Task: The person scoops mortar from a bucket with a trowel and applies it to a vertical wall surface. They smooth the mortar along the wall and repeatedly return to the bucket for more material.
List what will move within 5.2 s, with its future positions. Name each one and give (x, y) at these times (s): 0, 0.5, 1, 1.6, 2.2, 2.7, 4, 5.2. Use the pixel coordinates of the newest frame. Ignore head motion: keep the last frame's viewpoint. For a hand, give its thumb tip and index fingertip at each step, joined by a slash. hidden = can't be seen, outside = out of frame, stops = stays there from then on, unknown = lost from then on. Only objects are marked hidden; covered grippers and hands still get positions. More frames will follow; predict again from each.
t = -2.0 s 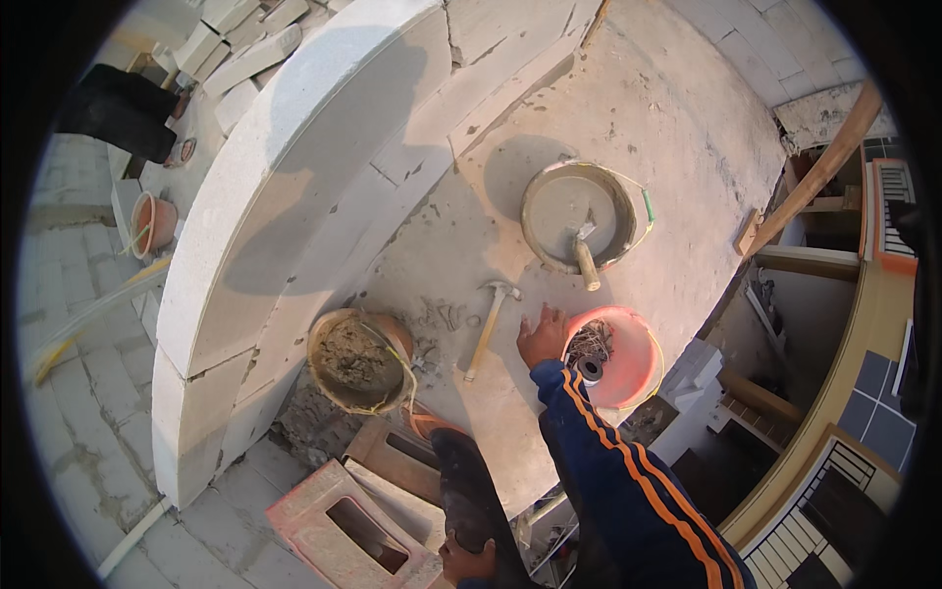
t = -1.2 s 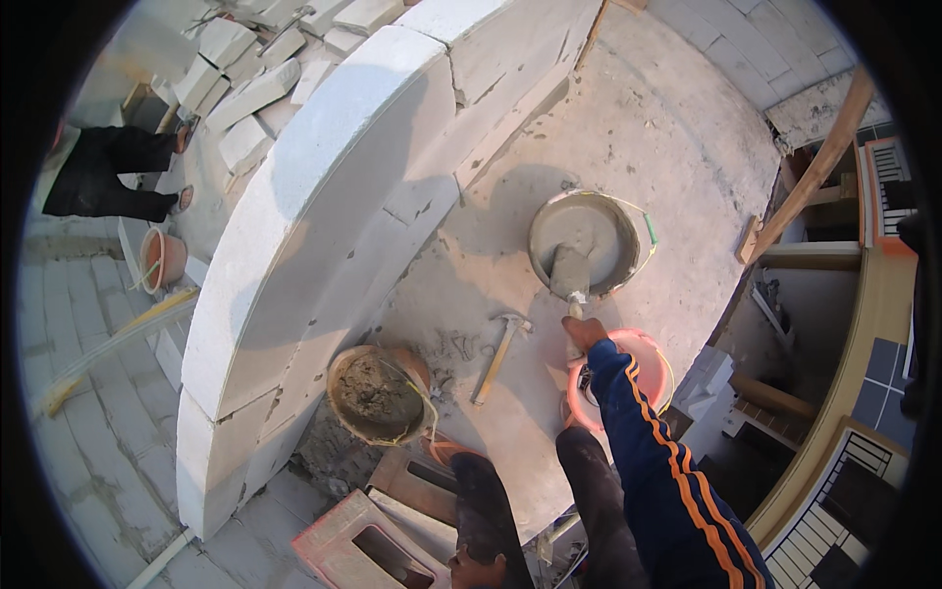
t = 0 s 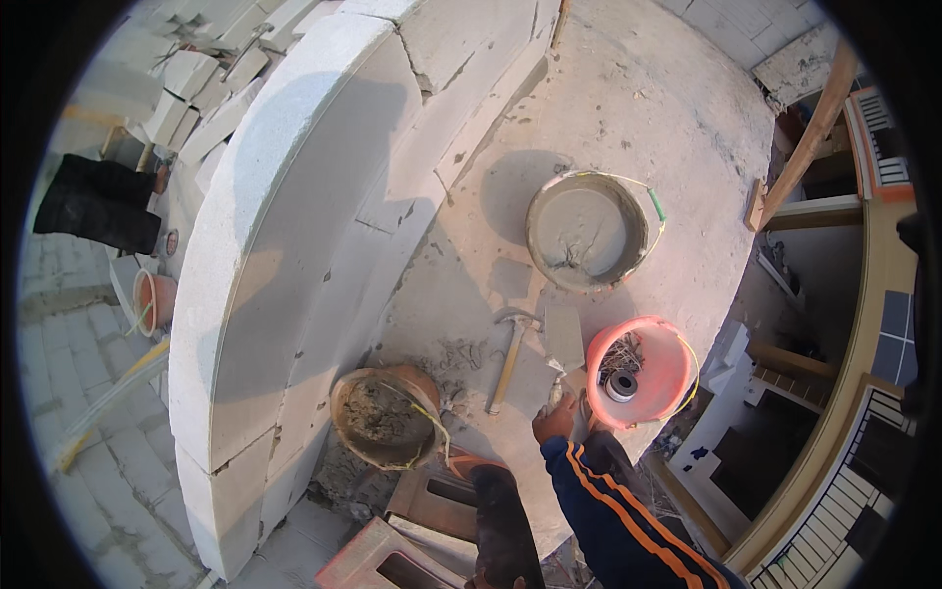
square-bladed trowel with wooden handle: (564, 356) (578, 308) (571, 266) (562, 276) (462, 415) (412, 425) (410, 390) (209, 575)
left hand: (522, 580)/(478, 571) (527, 578)/(482, 569) (519, 581)/(480, 570) (507, 580)/(471, 570) (527, 571)/(495, 566) (518, 569)/(495, 563) (527, 544)/(512, 544) (262, 538)/(260, 528)
right hand: (545, 409)/(565, 394) (569, 344)/(565, 359) (560, 296)/(559, 307) (549, 328)/(568, 318) (506, 461)/(505, 435) (415, 418)/(416, 436) (427, 395)/(433, 392) outside/(215, 586)

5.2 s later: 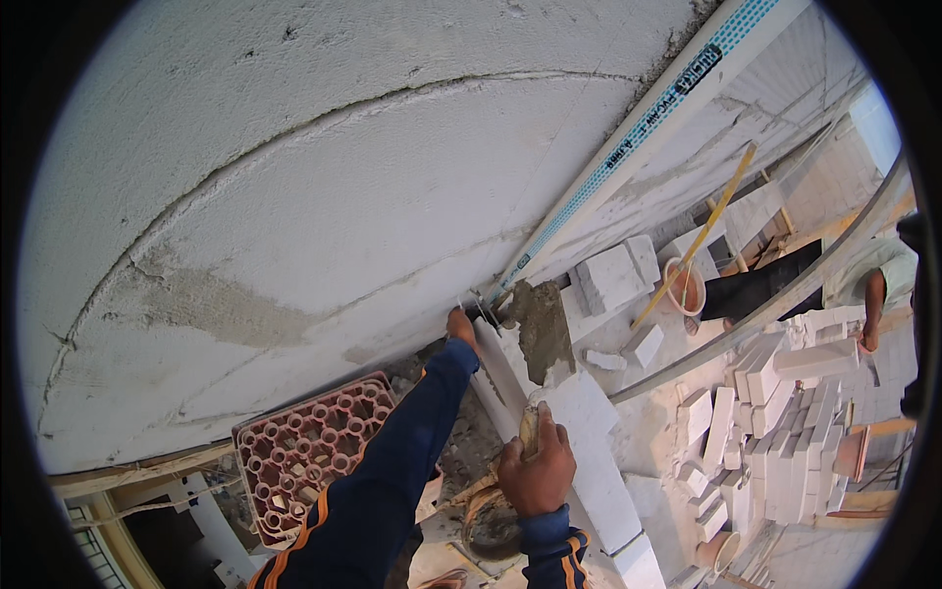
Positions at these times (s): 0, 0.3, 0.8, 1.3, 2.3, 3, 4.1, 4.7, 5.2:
square-bladed trowel with wooden handle: (546, 365) (557, 380) (574, 423) (525, 558) (493, 537) (586, 490) (546, 351) (535, 373) (559, 359)
left hand: (459, 307)/(468, 309) (455, 309)/(463, 308) (448, 307)/(464, 308) (444, 291)/(457, 288) (459, 296)/(470, 293) (454, 300)/(462, 304) (461, 299)/(472, 301) (460, 302)/(469, 305) (455, 305)/(460, 303)
right hand: (518, 448)/(546, 407) (528, 467)/(551, 426) (526, 497)/(560, 468) (515, 579)/(523, 573) (487, 557)/(493, 551) (566, 569)/(577, 549) (530, 421)/(554, 385) (521, 428)/(539, 404) (532, 426)/(555, 397)

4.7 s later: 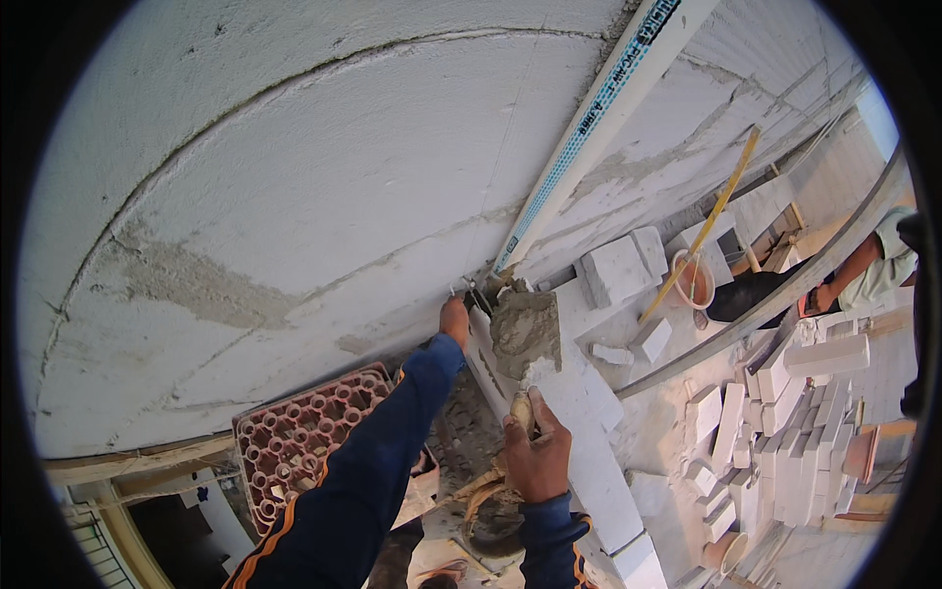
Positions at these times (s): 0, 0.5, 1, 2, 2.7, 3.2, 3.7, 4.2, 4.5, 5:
square-bladed trowel with wooden handle: (528, 362) (553, 347) (532, 555) (517, 584) (495, 529) (493, 528) (585, 563) (566, 380) (540, 411) (551, 323)
left hand: (461, 293)/(470, 296) (455, 296)/(461, 294) (452, 293)/(457, 284) (491, 289)/(458, 289) (415, 359)/(410, 351) (425, 393)/(423, 382) (427, 306)/(440, 319) (453, 287)/(459, 292) (450, 290)/(460, 293) (460, 290)/(469, 293)
right hand: (513, 420)/(533, 395) (524, 418)/(548, 387) outside/(529, 585) outside (480, 550)/(486, 544) (491, 556)/(497, 549) outside (526, 454)/(552, 427) (527, 458)/(535, 442) (534, 392)/(554, 361)

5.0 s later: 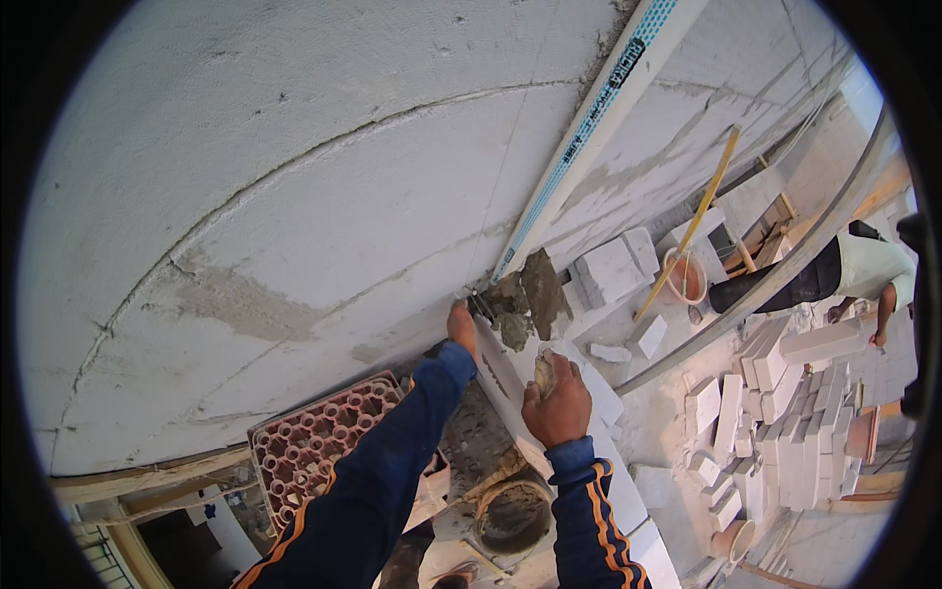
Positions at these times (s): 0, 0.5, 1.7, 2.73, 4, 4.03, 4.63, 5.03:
square-bladed trowel with wooden handle: (548, 324) (533, 354) (556, 353) (544, 564) (501, 522) (502, 522) (618, 498) (555, 362)
left hand: (462, 298)/(469, 301) (461, 299)/(468, 310) (462, 302)/(466, 305) (477, 281)/(449, 289) (483, 272)/(464, 272) (481, 271)/(463, 273) (446, 280)/(455, 284) (458, 287)/(467, 287)
right hand: (536, 388)/(552, 358) (527, 422)/(544, 394) (531, 411)/(552, 384) outside (493, 537)/(499, 532) (495, 540)/(500, 535) (563, 566)/(586, 549) (521, 423)/(543, 400)

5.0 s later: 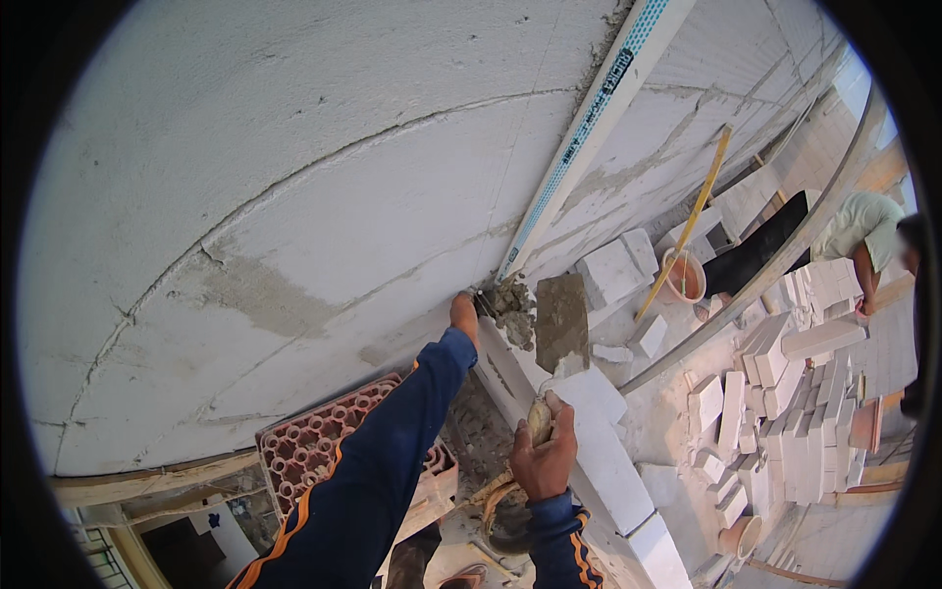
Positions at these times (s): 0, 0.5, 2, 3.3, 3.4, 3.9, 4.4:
square-bladed trowel with wooden handle: (559, 356) (546, 346) (536, 530) (595, 401) (550, 347) (530, 354) (541, 371)
left hand: (463, 290)/(471, 290) (502, 300)/(481, 311) (424, 388)/(418, 371) (461, 296)/(466, 302) (465, 293)/(473, 295) (472, 297)/(476, 295) (473, 303)/(474, 302)
right hand: (528, 417)/(549, 394) (555, 380)/(553, 374) (513, 541)/(518, 535) (554, 474)/(575, 449) (536, 428)/(555, 399) (533, 389)/(535, 381) (547, 400)/(546, 392)

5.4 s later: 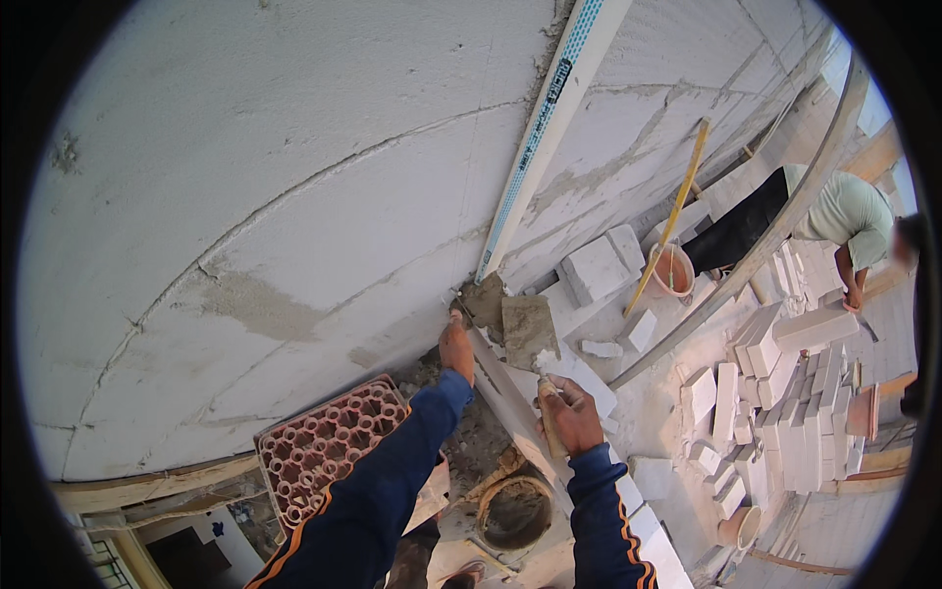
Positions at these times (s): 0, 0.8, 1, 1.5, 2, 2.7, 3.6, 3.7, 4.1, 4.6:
square-bladed trowel with wooden handle: (536, 355) (517, 348) (510, 348) (526, 372) (474, 393) (462, 373) (506, 451) (506, 467) (379, 479) (388, 484)
left hand: (452, 314)/(459, 316) (478, 326)/(469, 289) (458, 354)/(448, 320) (422, 479)/(410, 453) (434, 533)/(419, 502) (402, 548)/(381, 521) (389, 562)/(377, 540) (392, 564)/(380, 542) (350, 525)/(321, 498) (342, 519)/(322, 492)
right hand: (546, 393)/(542, 384) (529, 383)/(524, 376) (517, 381)/(516, 371) (535, 405)/(532, 398) (464, 441)/(482, 423) (456, 411)/(473, 391) (493, 489)/(507, 475) (488, 512)/(503, 495) (409, 524)/(406, 501) (404, 533)/(402, 523)

